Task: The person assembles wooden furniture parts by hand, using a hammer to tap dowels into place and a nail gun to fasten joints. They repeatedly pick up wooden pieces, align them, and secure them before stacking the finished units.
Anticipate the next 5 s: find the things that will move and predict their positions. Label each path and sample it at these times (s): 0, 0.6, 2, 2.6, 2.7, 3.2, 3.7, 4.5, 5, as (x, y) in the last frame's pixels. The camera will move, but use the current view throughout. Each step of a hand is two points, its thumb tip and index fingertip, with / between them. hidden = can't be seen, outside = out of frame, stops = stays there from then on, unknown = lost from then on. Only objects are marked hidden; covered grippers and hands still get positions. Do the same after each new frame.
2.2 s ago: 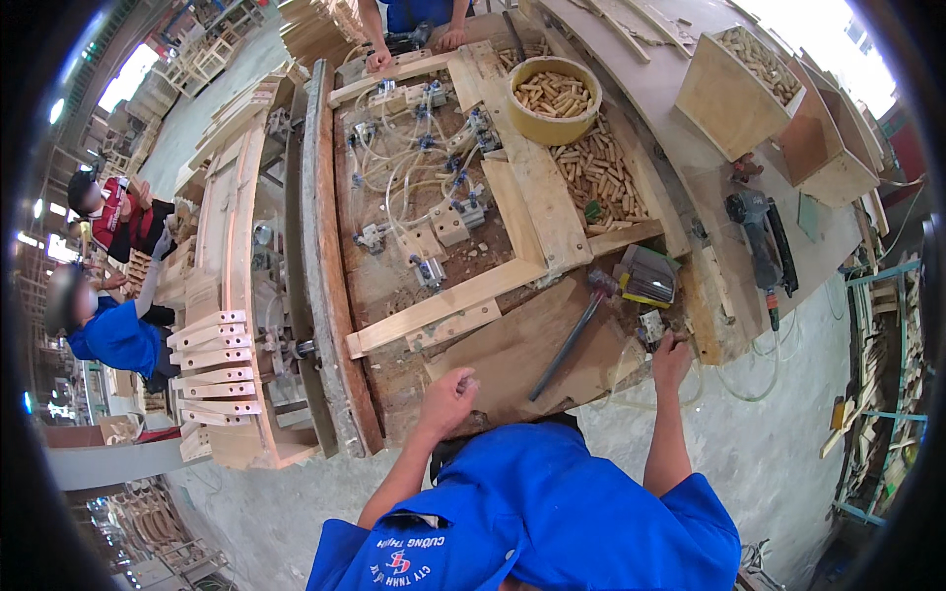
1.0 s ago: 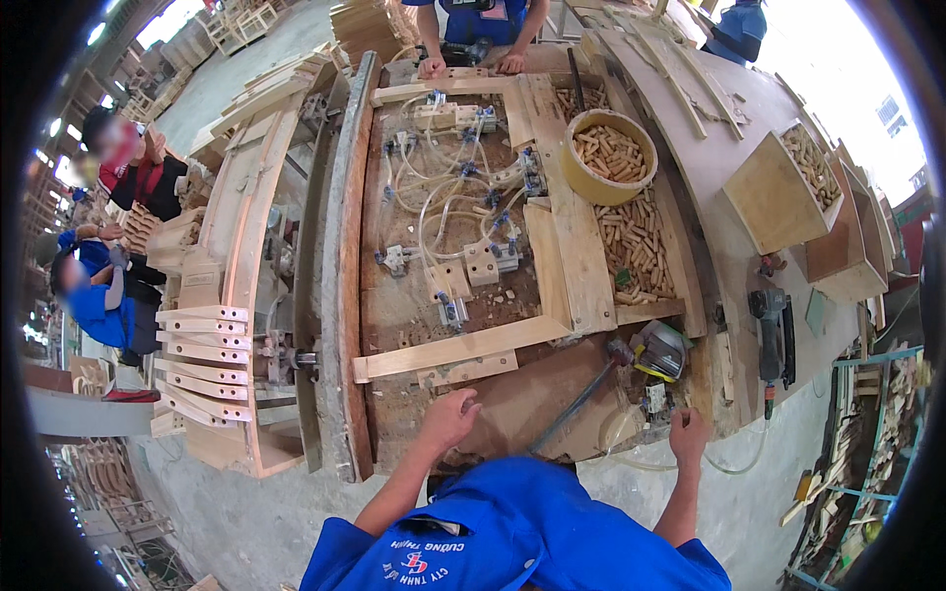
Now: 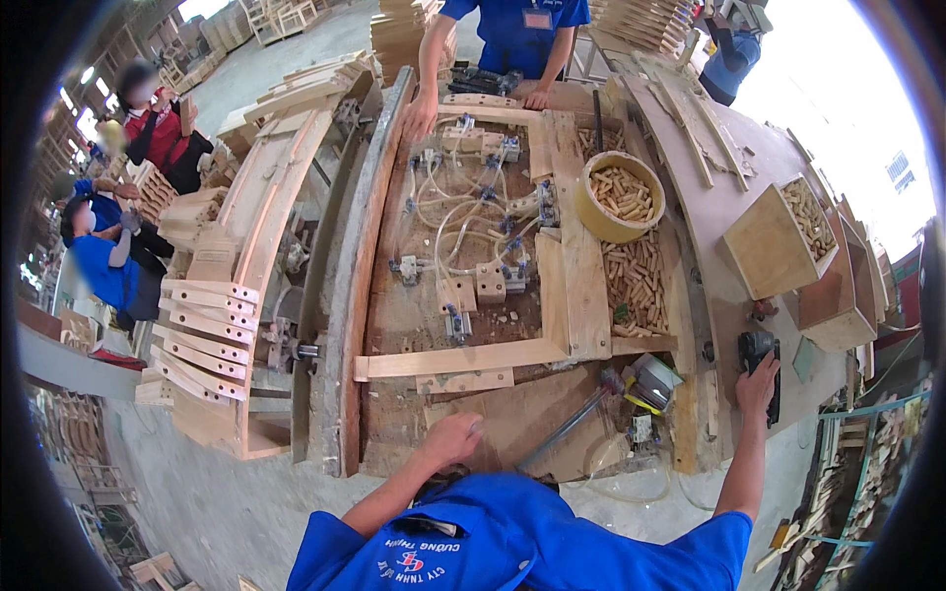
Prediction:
grey pneumatic nail gun: (760, 366) (760, 374) (760, 374) (760, 374) (760, 374) (760, 374) (760, 374) (764, 381) (597, 370)
left hand: (483, 433)/(482, 418) (434, 373)/(430, 362) (410, 266)/(400, 276) (414, 267)/(409, 269) (416, 272)/(413, 272) (417, 277)/(414, 272) (419, 300)/(409, 287) (511, 409)/(510, 398) (580, 389)/(581, 378)
right hand: (749, 373)/(776, 347) (661, 437)/(672, 428) (657, 458)/(656, 456) (659, 455)/(657, 455) (658, 455)/(657, 454) (659, 442)/(658, 446) (685, 429)/(694, 427) (766, 364)/(771, 366) (604, 354)/(596, 359)

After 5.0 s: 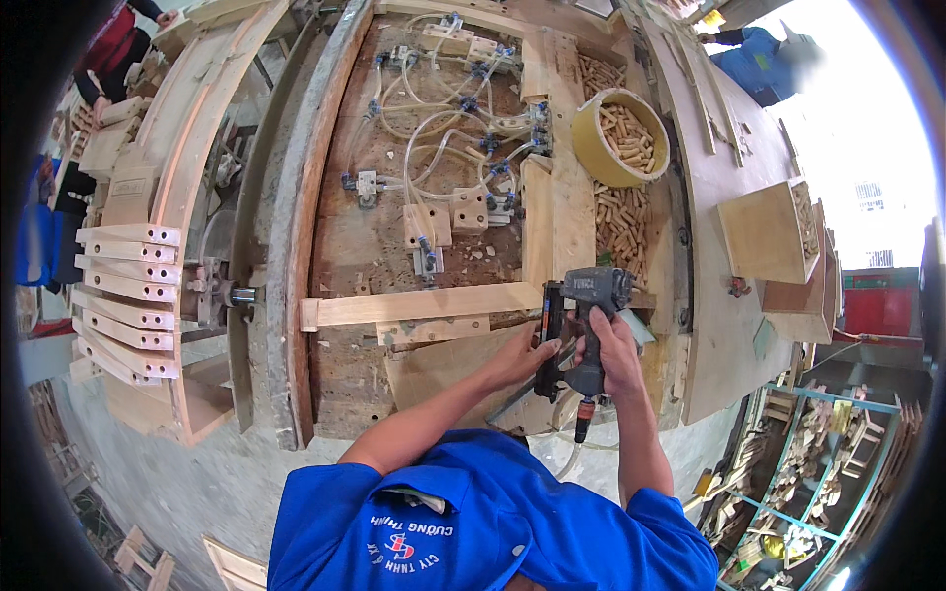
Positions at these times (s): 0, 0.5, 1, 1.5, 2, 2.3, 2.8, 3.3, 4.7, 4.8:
grey pneumatic nail gun: (582, 325) (569, 311) (566, 310) (570, 311) (564, 315) (570, 319) (726, 346) (732, 348) (746, 353) (747, 353)
left hand: (558, 342)/(555, 326) (552, 334)/(550, 313) (558, 332)/(556, 315) (562, 332)/(561, 311) (559, 333)/(561, 317) (566, 337)/(570, 326) (447, 313)/(449, 310) (374, 189)/(357, 193) (400, 281)/(386, 285) (401, 283)/(386, 286)
right hand: (595, 309)/(582, 312) (570, 297)/(564, 301) (565, 298)/(564, 304) (569, 301)/(569, 299) (565, 305)/(565, 306) (575, 307)/(573, 311) (725, 344)/(738, 339) (693, 349)/(711, 331) (609, 393)/(626, 374) (606, 394)/(623, 376)

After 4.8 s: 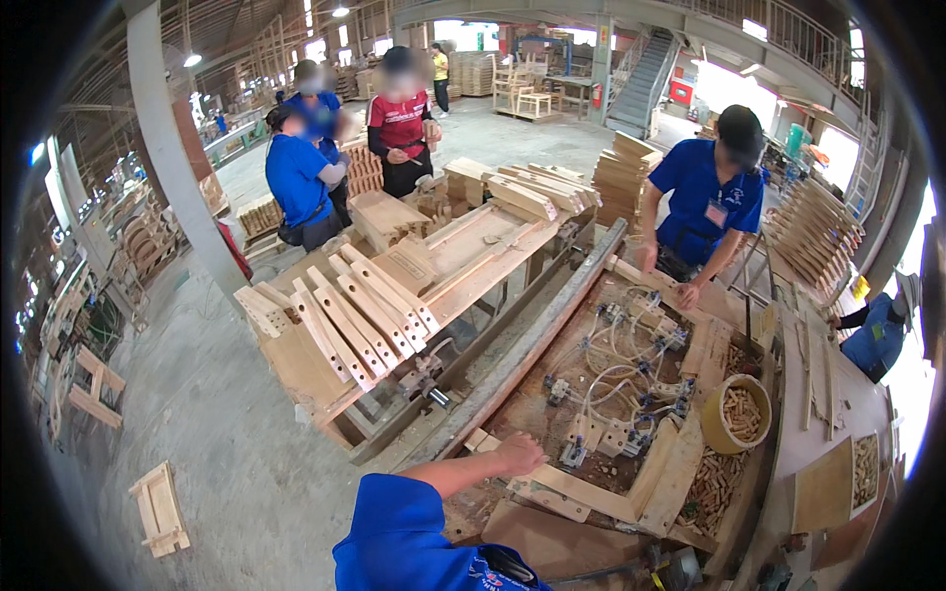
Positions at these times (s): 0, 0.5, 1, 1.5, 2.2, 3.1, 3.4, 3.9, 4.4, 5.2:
L-shaped wooden assembly: (588, 493) (593, 490) (719, 466) (779, 376) (822, 421) (813, 406) stops
long curved wooden piece with holes: hidden hidden hidden hidden (327, 323) (327, 323) (328, 326) (336, 335) (341, 335) (349, 393)
short wooden piece with holes: hidden hidden hidden hidden hidden hidden hidden (337, 355) (345, 358) (372, 411)
left hand: (550, 460)/(536, 458) (562, 447)/(538, 450) (645, 474)/(637, 488) (623, 470)/(619, 478) (492, 463)/(490, 469) (365, 386)/(367, 383) (315, 345)/(330, 327) (328, 334)/(341, 321) (334, 344)/(346, 329) (362, 425)/(374, 391)
right hand: outside outside (579, 533)/(593, 511) (703, 501)/(723, 482) (780, 432)/(790, 439) (695, 518)/(707, 509) (650, 525)/(664, 514) (596, 549)/(611, 540) (567, 536)/(587, 531) (578, 557)/(591, 555)

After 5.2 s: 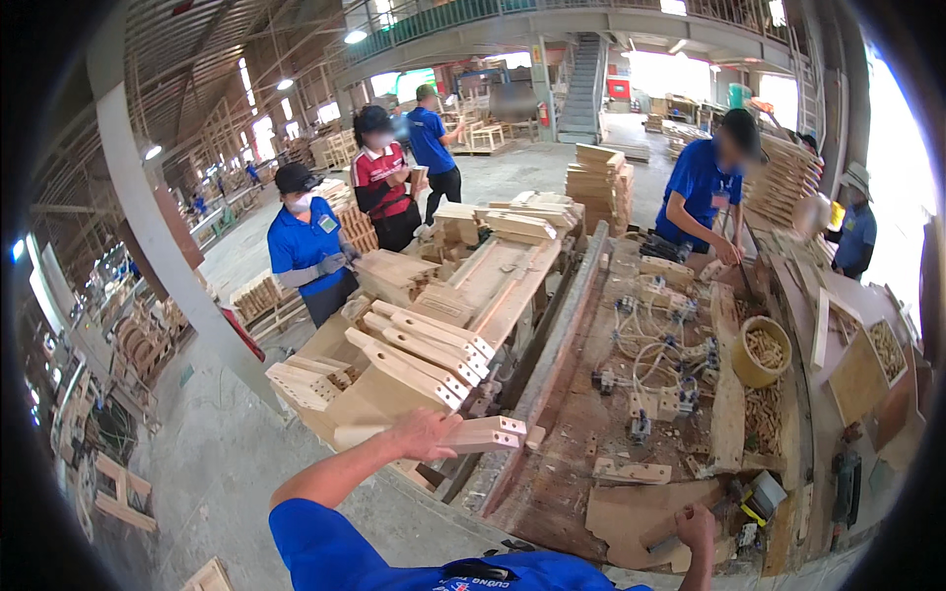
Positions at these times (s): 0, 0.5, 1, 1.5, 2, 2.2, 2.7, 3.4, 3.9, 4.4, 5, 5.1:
long curved wooden piece with holes: (429, 434) (555, 508) (585, 509) (580, 515) (579, 518) (579, 518) (581, 521) (584, 514) stops
short wooden piece with holes: (461, 442) (594, 523) (610, 522) stops
small wooden dowel: hidden hidden hidden hidden hidden hidden hidden (699, 511) (693, 516) (671, 520) (658, 518) (657, 519)
left hand: (455, 457)/(459, 423) (584, 536)/(601, 502) (608, 534)/(627, 505) (608, 535)/(618, 507) (604, 538)/(616, 510) (598, 539)/(613, 511) (606, 539)/(621, 509) (614, 531)/(620, 506) (605, 533)/(615, 507) stops
right hand: (677, 516)/(687, 512) (687, 551)/(703, 536) (698, 549)/(705, 545) (724, 509)/(729, 505) (759, 450)/(763, 448) (762, 427)/(766, 425) (768, 416)/(768, 411) (705, 510)/(704, 513) (698, 518)/(698, 520) (675, 524)/(676, 520) (659, 519)/(660, 520) (655, 519)/(657, 521)

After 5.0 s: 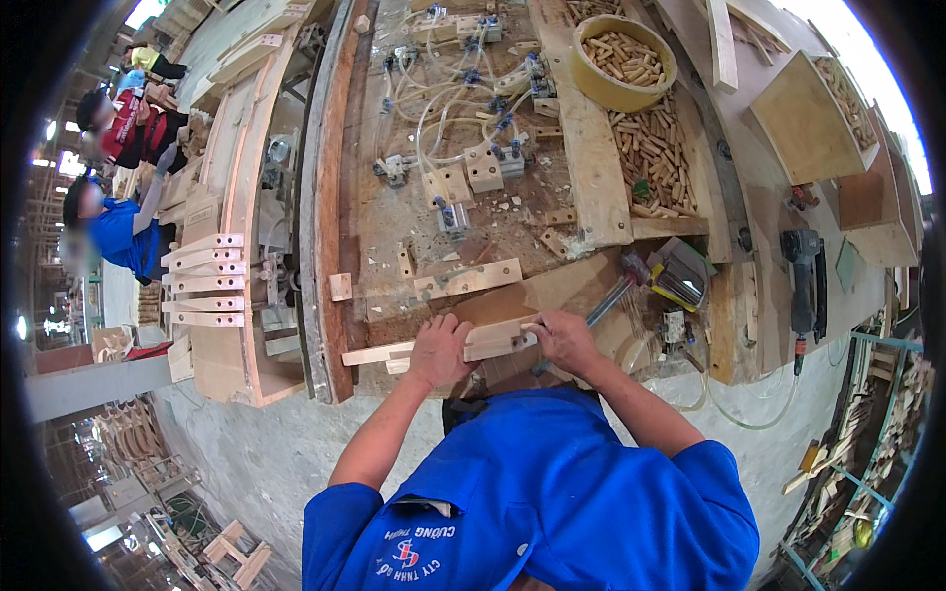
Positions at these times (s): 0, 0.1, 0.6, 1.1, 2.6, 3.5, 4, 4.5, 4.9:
long curved wooden piece with holes: (440, 343) (439, 341) (440, 346) (438, 342) (440, 334) (440, 338) (454, 323) (457, 291) (405, 312)
short wooden piece with holes: (469, 352) (471, 349) (472, 353) (476, 348) (467, 339) (478, 342) (490, 321) (520, 250) (519, 218)
left hand: (474, 361)/(469, 329) (473, 362)/(468, 328) (472, 363)/(466, 328) (478, 365)/(473, 326) (474, 351)/(464, 320) (471, 358)/(467, 329) (493, 337)/(472, 305) (480, 304)/(460, 246) (443, 286)/(393, 223)
right hand: (530, 329)/(534, 326) (525, 329)/(532, 327) (592, 180)/(594, 180) (625, 74)/(628, 74) (533, 308)/(537, 307) (537, 308)/(550, 320) (531, 339)/(532, 315) (496, 299)/(497, 242) (505, 269)/(512, 186)

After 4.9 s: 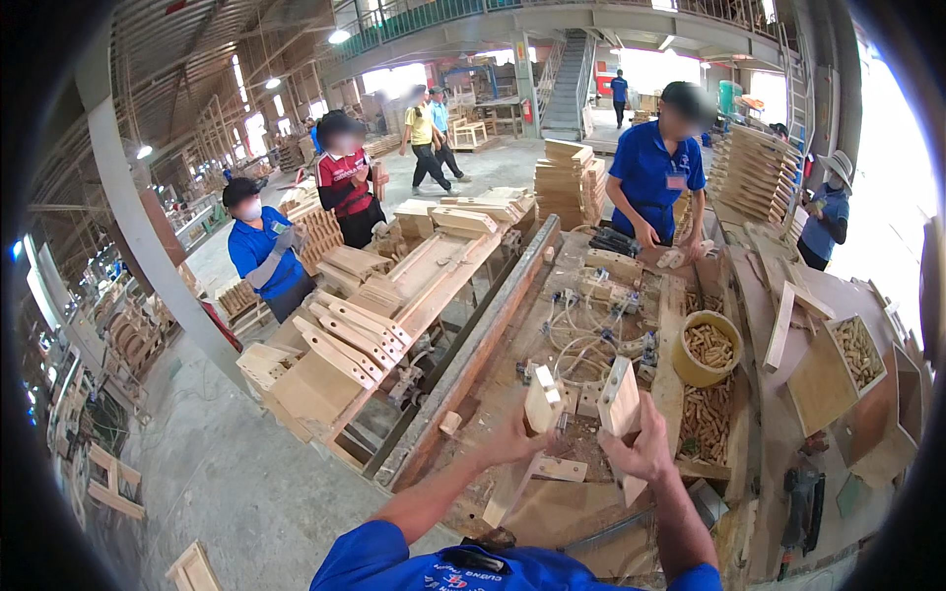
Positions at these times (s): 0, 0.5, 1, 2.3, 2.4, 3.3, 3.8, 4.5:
long curved wooden piece with holes: (526, 443) (509, 390) (513, 397) (575, 419) (587, 426) (552, 441) (547, 448) (541, 449)
short wooden piece with holes: (621, 414) (638, 355) (643, 370) (708, 400) (715, 398) (638, 413) stops
left hand: (560, 436)/(549, 392) (563, 391)/(542, 313) (561, 405)/(549, 312) (563, 453)/(583, 410) (540, 466)/(555, 445) (543, 458)/(550, 431) (485, 446)/(499, 423) (482, 445)/(493, 431)
right hand: (603, 436)/(623, 398) (625, 389)/(648, 322) (631, 406)/(660, 344) (672, 402)/(708, 357) (682, 402)/(718, 357) (630, 496)/(643, 479) (585, 472)/(594, 443) (578, 479)/(597, 446)

